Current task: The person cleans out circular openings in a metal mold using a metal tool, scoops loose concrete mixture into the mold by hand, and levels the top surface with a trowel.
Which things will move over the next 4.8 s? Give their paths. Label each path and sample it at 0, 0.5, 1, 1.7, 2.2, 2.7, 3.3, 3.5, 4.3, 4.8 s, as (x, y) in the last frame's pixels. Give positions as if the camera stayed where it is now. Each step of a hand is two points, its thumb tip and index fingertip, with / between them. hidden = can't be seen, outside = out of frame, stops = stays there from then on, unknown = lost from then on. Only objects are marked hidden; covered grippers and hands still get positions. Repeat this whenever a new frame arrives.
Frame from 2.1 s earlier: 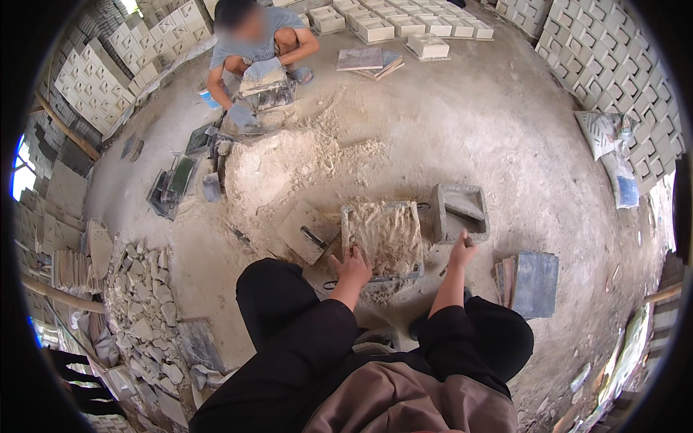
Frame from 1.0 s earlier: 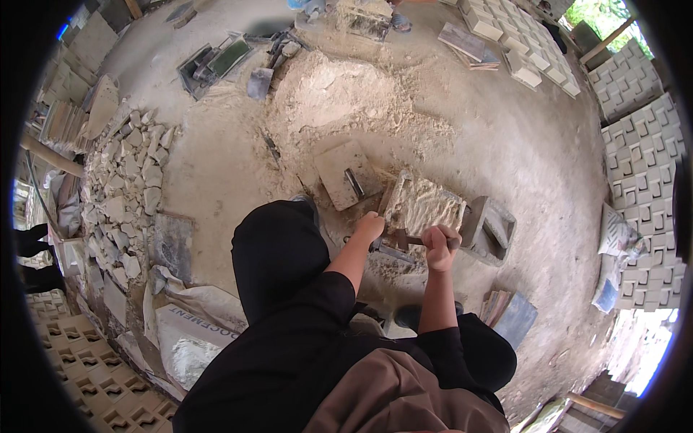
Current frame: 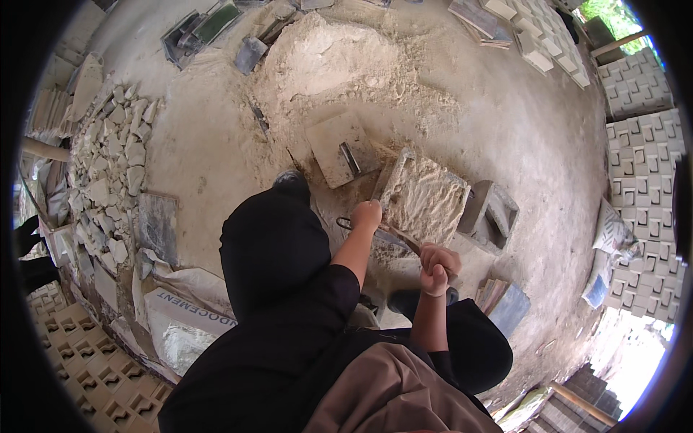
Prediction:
metal tamping tool with a block head: (415, 246) (413, 241) (414, 243) (414, 235) (412, 240) (412, 238) (432, 249) (445, 252) (444, 250) (430, 246)
left hand: (374, 200)/(376, 212) (371, 200)/(372, 207) (369, 199)/(370, 206) (367, 197)/(367, 207) (365, 198)/(367, 206) (367, 202)/(366, 208) (366, 199)/(368, 208) (365, 202)/(367, 210) (361, 200)/(359, 208) (362, 200)/(360, 204)
right hand: (438, 264)/(433, 268) (437, 254)/(432, 265) (425, 251)/(427, 263) (421, 245)/(422, 255) (419, 249)/(421, 257) (413, 249)/(417, 258) (445, 264)/(447, 273) (456, 264)/(456, 273) (447, 259)/(447, 267) (432, 254)/(433, 262)

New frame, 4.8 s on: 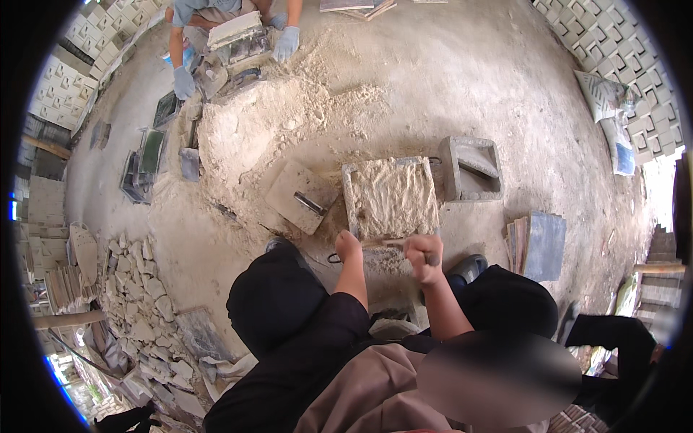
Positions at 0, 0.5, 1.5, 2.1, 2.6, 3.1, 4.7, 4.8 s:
metal tamping tool with a block head: (404, 245) (392, 250) (429, 234) (413, 239) (403, 243) (406, 244) (389, 246) (384, 243)
right hand: (409, 252)/(416, 257) (393, 252)/(399, 257) (442, 233)/(443, 241) (419, 238)/(422, 247) (411, 249)/(416, 253) (414, 246)/(420, 253) (395, 243)/(399, 251) (392, 248)/(397, 255)

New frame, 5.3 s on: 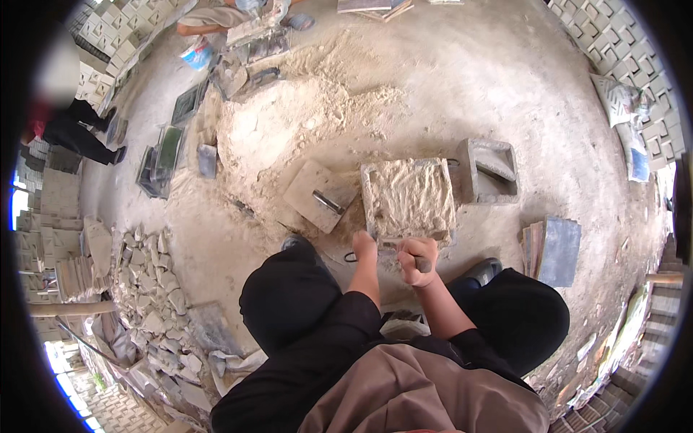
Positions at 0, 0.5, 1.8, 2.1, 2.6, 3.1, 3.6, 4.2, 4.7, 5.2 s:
metal tamping tool with a block head: (398, 251) (404, 260) (426, 240) (431, 229) (417, 216) (424, 203) (410, 208) (422, 236) (412, 246) (422, 242)
right hand: (404, 252)/(409, 258) (406, 262)/(412, 264) (434, 234)/(437, 248) (446, 216)/(448, 231) (430, 200)/(430, 215) (447, 185)/(447, 200) (421, 193)/(428, 207) (442, 228)/(445, 242) (429, 246)/(434, 256) (445, 237)/(451, 248)

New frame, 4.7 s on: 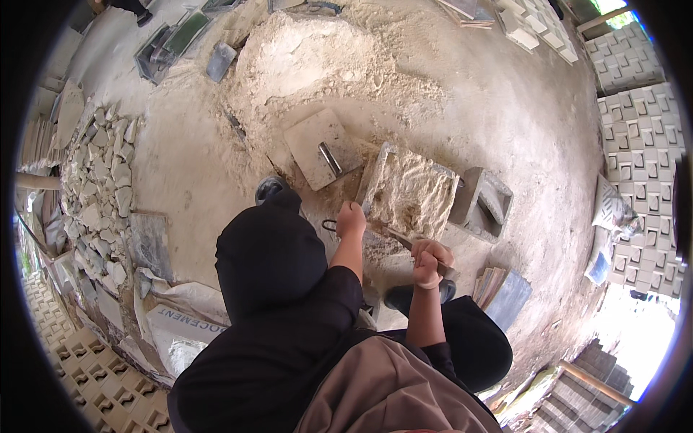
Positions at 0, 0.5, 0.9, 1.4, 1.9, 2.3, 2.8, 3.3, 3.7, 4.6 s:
metal tamping tool with a block head: (409, 245) (420, 245) (421, 243) (404, 240) (393, 237) (400, 235) (413, 242) (426, 249) (439, 255) (432, 246)
left hand: (353, 205)/(353, 207) (352, 205)/(353, 208) (350, 205)/(351, 208) (352, 205)/(353, 208) (354, 205)/(354, 208) (352, 206)/(352, 208) (424, 183)/(431, 187) (396, 200)/(392, 204) (386, 244)/(381, 243) (363, 219)/(354, 220)
right hand: (426, 252)/(425, 264) (444, 250)/(443, 263) (430, 248)/(432, 257) (414, 244)/(415, 254) (400, 239)/(400, 249) (411, 235)/(412, 249) (431, 242)/(431, 254) (439, 251)/(435, 261) (443, 249)/(440, 259) (450, 244)/(446, 260)

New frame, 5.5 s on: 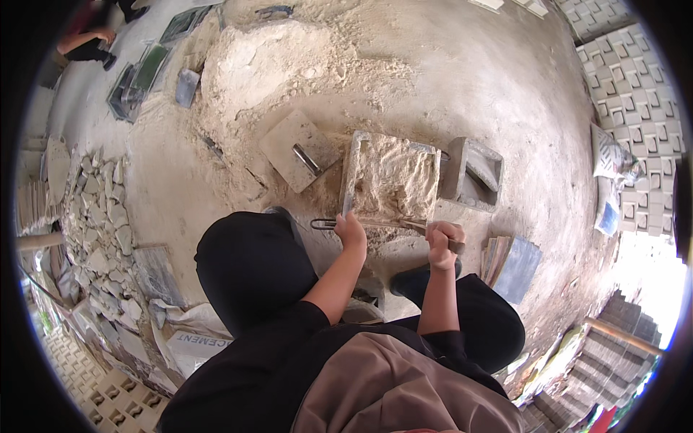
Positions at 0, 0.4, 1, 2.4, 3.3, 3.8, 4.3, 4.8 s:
metal tamping tool with a block head: (424, 231) (419, 228) (407, 223) (382, 224) (399, 226) (392, 228) (377, 238) (406, 225)
left hand: (347, 213)/(340, 216) (346, 211)/(340, 213) (347, 213)/(339, 217) (337, 216)/(342, 214) (338, 215)/(343, 216) (335, 215)/(340, 217) stops
right hand: (435, 229)/(434, 240) (435, 222)/(434, 238) (418, 222)/(418, 236) (388, 227)/(393, 239) (409, 225)/(413, 237) (399, 226)/(399, 235) (379, 231)/(380, 239) (421, 212)/(419, 227)

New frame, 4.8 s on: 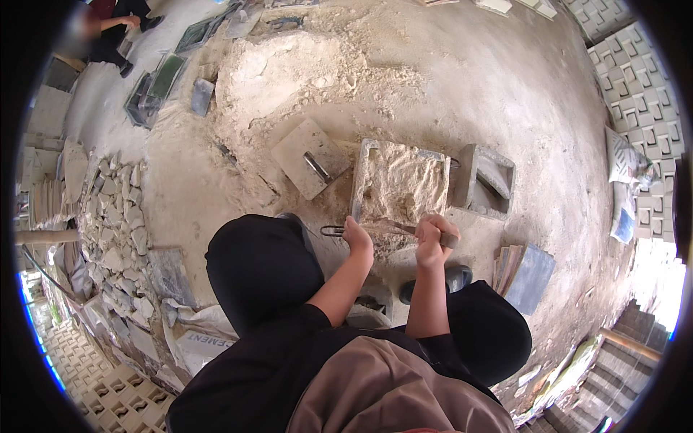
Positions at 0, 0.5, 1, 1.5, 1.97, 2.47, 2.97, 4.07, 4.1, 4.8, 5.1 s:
metal tamping tool with a block head: (414, 231) (445, 233) (458, 224) (464, 223) (466, 216) (460, 225) (461, 216) (457, 226) (456, 230) (446, 227) (457, 218)
left hand: (346, 217)/(351, 220) (351, 216)/(353, 218) (347, 214)/(349, 218) (353, 213)/(349, 218) (358, 214)/(348, 220) stops
right hand: (428, 218)/(426, 233) (476, 225)/(471, 242) (482, 220)/(478, 239) (491, 210)/(485, 228) (494, 201)/(492, 221) (483, 213)/(479, 230) (483, 200)/(481, 218) (477, 212)/(473, 231) (477, 216)/(472, 235) (463, 217)/(456, 229) (482, 208)/(475, 224)

